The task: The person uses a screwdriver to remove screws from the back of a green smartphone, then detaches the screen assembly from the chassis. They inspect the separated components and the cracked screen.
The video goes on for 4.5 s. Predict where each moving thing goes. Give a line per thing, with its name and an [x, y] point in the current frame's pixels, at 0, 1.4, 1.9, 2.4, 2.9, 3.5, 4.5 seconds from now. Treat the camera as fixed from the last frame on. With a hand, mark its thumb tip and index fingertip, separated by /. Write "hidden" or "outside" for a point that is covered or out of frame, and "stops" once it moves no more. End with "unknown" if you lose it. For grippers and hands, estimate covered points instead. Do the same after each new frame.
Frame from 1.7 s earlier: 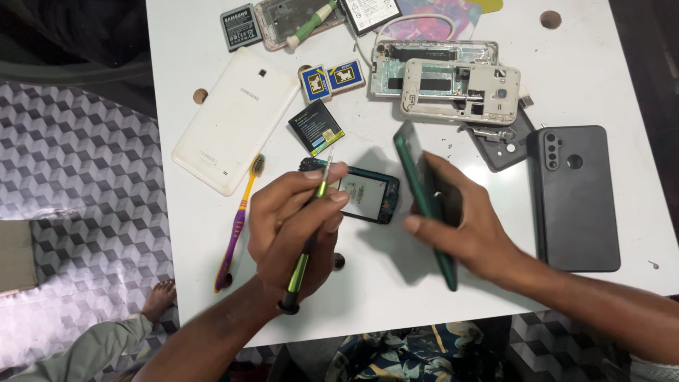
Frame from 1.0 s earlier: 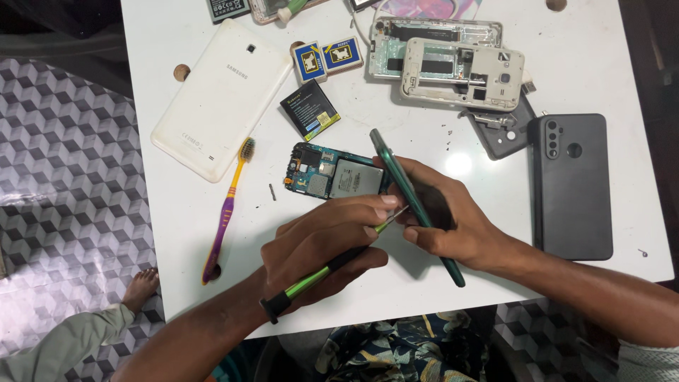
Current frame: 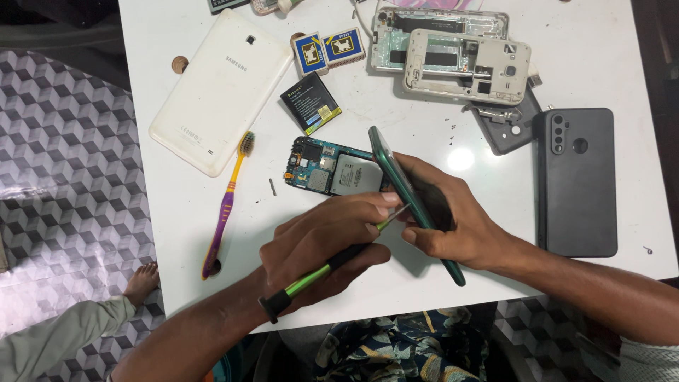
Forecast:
green smartphone: [417, 206] [424, 203] [421, 205] [419, 206] [414, 204] [413, 202] [429, 185]
green and black screwdriver: [334, 262] [332, 261] [346, 268] [345, 268] [346, 273] [346, 276] [252, 130]
left hand: [393, 254]/[373, 226] [392, 254]/[370, 224] [400, 266]/[389, 240] [398, 257]/[386, 233] [400, 263]/[387, 239] [399, 260]/[389, 236] [276, 120]/[195, 66]
right hand: [416, 238]/[388, 161] [424, 236]/[383, 163] [422, 238]/[385, 161] [421, 240]/[386, 161] [414, 238]/[388, 159] [414, 238]/[387, 158] [416, 208]/[392, 142]

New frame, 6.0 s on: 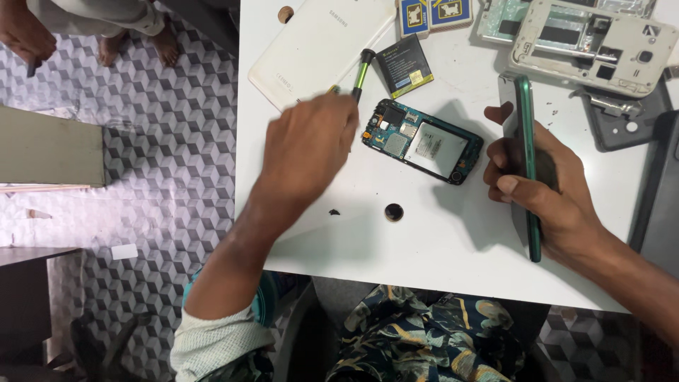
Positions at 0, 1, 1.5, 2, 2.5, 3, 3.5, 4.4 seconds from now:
green smartphone: [524, 168] [519, 169] [519, 171] [519, 168] [520, 168] [518, 167] [499, 171] [492, 171]
small thin black strip: hidden [348, 134] [376, 156] [374, 156] [371, 153] [359, 135] stops
left hand: [353, 120]/[345, 118] [339, 142]/[334, 149] [367, 169]/[361, 160] [367, 168]/[360, 161] [364, 167]/[357, 159] [341, 133]/[338, 131] [339, 127]/[335, 120] [348, 133]/[349, 118]
right hand: [507, 188]/[488, 119] [500, 189]/[484, 119] [501, 194]/[483, 123] [499, 192]/[484, 123] [497, 193]/[483, 123] [498, 190]/[482, 121] [476, 201]/[492, 121] [466, 211]/[494, 121]

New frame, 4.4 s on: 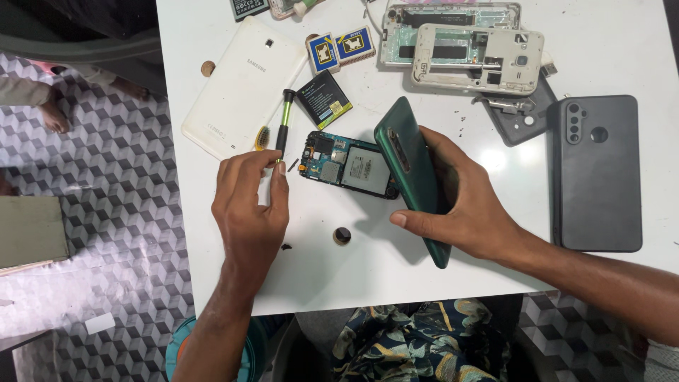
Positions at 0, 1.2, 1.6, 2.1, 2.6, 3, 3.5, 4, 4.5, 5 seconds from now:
green smartphone: [416, 180] [424, 220] [422, 221] [412, 212] [374, 220] [376, 216] stops
left hand: [280, 168]/[276, 155] [384, 204]/[394, 185] [383, 206]/[390, 180] [383, 185]/[382, 148] [352, 165]/[373, 157] [358, 170]/[374, 163] [358, 171]/[375, 168] [359, 173]/[373, 171] stops
right hand: [398, 222]/[412, 135] [421, 236]/[387, 205] [421, 237]/[388, 188] [448, 222]/[414, 148] [414, 222]/[396, 185] [415, 231]/[391, 204] [412, 235]/[391, 210] [414, 232]/[396, 213] stops

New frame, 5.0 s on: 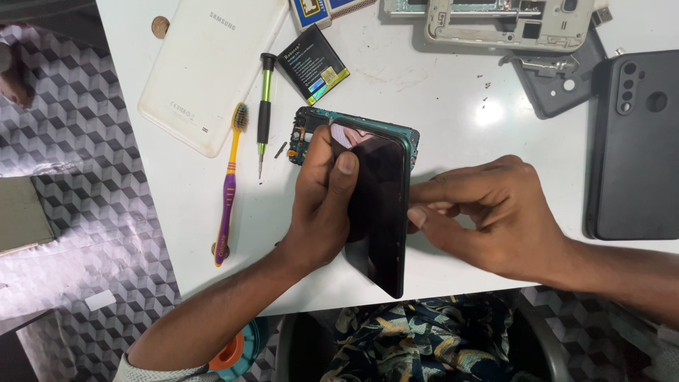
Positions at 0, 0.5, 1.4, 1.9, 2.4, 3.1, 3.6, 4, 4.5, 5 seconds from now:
green smartphone: [376, 206] [375, 205] [373, 205] [372, 205] [372, 206] [371, 206] [369, 205] [356, 196] stops
left hand: [349, 157]/[369, 150] [344, 157]/[357, 142] [343, 157]/[358, 139] [341, 156]/[357, 144] [344, 157]/[359, 146] [339, 155]/[358, 151] [334, 152]/[355, 145] [319, 141]/[341, 125] [313, 142]/[333, 121] [316, 143]/[337, 131]
right hand: [422, 219]/[403, 201] [422, 209]/[392, 193] [415, 215]/[393, 200] [414, 220]/[390, 199] [411, 220]/[392, 209] [413, 219]/[389, 202] [408, 215]/[388, 197] [384, 229]/[391, 188] [377, 235]/[386, 185] [379, 232]/[390, 186]

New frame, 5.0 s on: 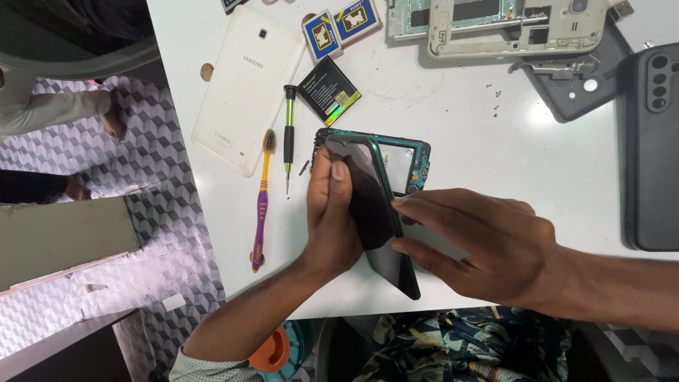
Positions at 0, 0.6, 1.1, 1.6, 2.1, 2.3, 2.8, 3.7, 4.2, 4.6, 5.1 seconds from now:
green smartphone: [377, 212] [375, 215] [376, 214] [375, 214] [379, 215] [381, 217] [395, 226] [404, 224] [415, 211] [479, 123] [476, 133]
left hand: [338, 166]/[360, 153] [335, 166]/[360, 157] [336, 165]/[360, 158] [336, 166]/[360, 156] [340, 166]/[364, 150] [342, 168]/[364, 150] [354, 172]/[378, 147] [354, 175]/[375, 148] [364, 180]/[366, 146] [252, 136]/[256, 115] [267, 135]/[276, 117]
right hand: [397, 248]/[403, 205] [398, 248]/[402, 208] [401, 250]/[402, 222] [401, 251]/[401, 217] [406, 247]/[406, 207] [408, 239]/[414, 154] [426, 232]/[386, 176] [442, 221]/[399, 174] [463, 186]/[393, 211] [524, 104]/[437, 108] [526, 117]/[426, 102]

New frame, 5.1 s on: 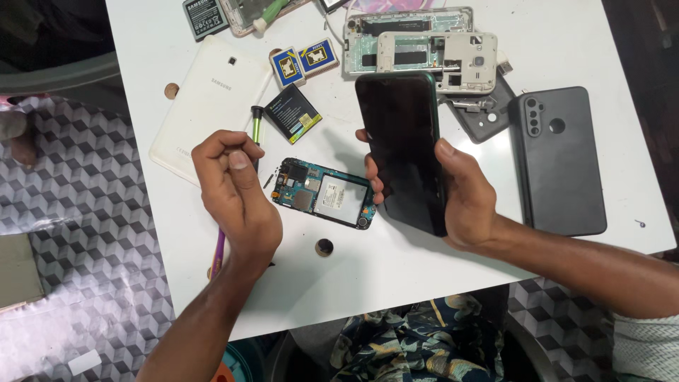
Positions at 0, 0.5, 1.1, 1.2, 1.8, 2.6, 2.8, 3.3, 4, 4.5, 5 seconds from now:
green smartphone: [404, 154] [401, 153] [403, 157] [404, 157] [410, 154] [388, 200] [385, 203] stops
left hand: [236, 153]/[243, 140] [238, 155]/[246, 142] [237, 155]/[249, 142] [239, 155]/[248, 141] [234, 152]/[244, 140] [333, 205]/[316, 150] [336, 208]/[317, 146] [339, 215]/[315, 143] [335, 207]/[316, 145] [337, 211]/[316, 148] [342, 217]/[319, 149]
right hand: [435, 140]/[367, 132] [438, 139]/[364, 135] [436, 140]/[365, 136] [437, 139]/[366, 138] [445, 130]/[367, 137] [429, 144]/[362, 189] [423, 148]/[356, 190] [425, 147]/[359, 190] [423, 148]/[360, 192] [423, 151]/[359, 191] [421, 153]/[357, 197]

